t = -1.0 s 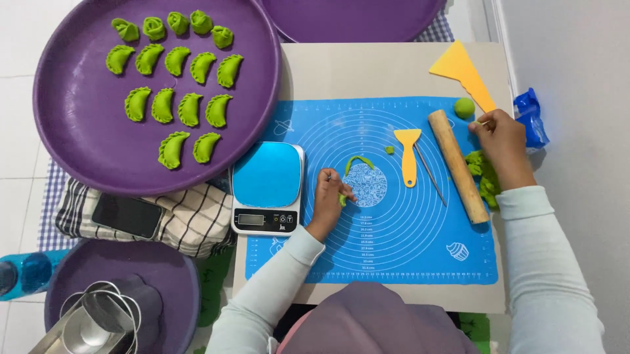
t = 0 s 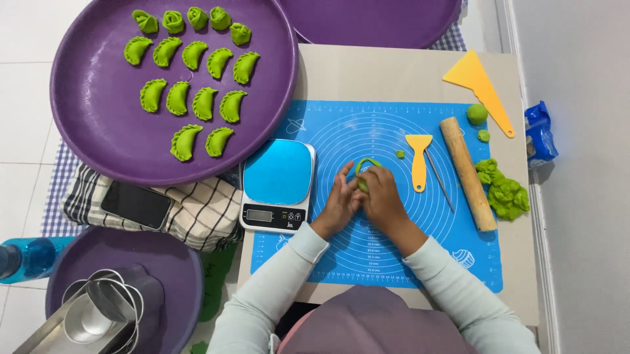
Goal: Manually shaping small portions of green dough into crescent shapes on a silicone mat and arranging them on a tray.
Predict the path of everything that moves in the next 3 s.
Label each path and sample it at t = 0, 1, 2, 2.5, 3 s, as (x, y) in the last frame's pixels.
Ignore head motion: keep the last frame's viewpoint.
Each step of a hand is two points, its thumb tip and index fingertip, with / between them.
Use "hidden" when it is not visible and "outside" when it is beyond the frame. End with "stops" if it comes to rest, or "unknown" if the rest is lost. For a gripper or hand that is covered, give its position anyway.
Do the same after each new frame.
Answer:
green dough ball: (362, 184) (391, 178) (363, 181) (370, 179) (381, 180)
left hand: (336, 175)/(353, 164) (367, 190)/(371, 178) (368, 188)/(364, 170) (363, 189)/(366, 170) (376, 201)/(372, 176)
right hand: (353, 195)/(358, 175) (409, 171)/(386, 170) (374, 188)/(359, 177) (369, 187)/(370, 165) (383, 174)/(373, 176)

